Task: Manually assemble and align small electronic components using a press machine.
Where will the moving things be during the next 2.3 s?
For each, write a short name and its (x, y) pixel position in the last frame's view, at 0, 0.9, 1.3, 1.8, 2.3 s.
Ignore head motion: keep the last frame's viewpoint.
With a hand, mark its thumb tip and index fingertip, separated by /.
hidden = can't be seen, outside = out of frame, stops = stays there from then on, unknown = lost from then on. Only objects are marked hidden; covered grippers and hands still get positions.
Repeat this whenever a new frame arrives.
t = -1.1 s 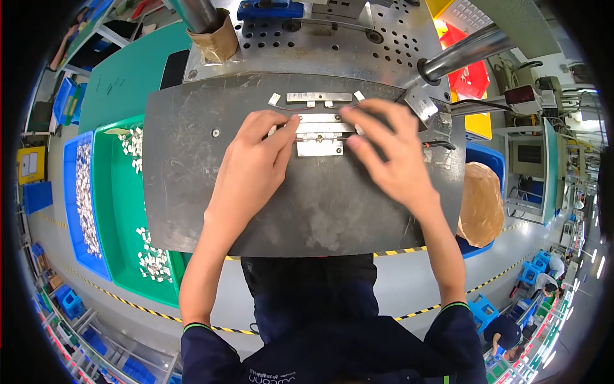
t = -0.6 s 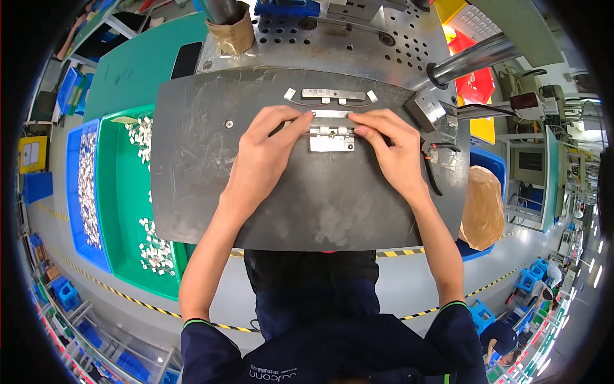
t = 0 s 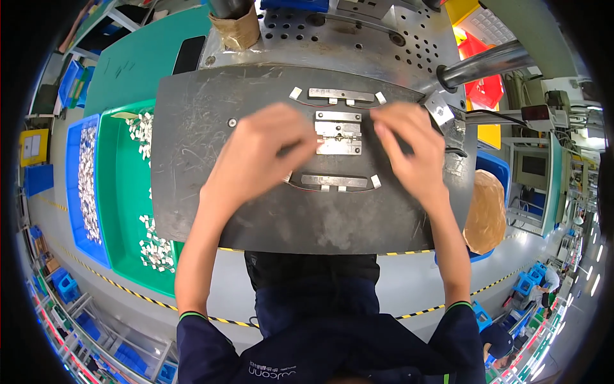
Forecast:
metal bar with wired white connectors: (341, 96) (336, 131) stops
left hand: (313, 147)/(315, 136) (314, 141)/(324, 126) (307, 141)/(320, 128) (309, 140)/(329, 121) (327, 134)/(334, 121)
right hand: (378, 127)/(375, 116) (355, 145)/(349, 129) (358, 142)/(344, 128) (359, 141)/(348, 113) (345, 135)/(347, 120)

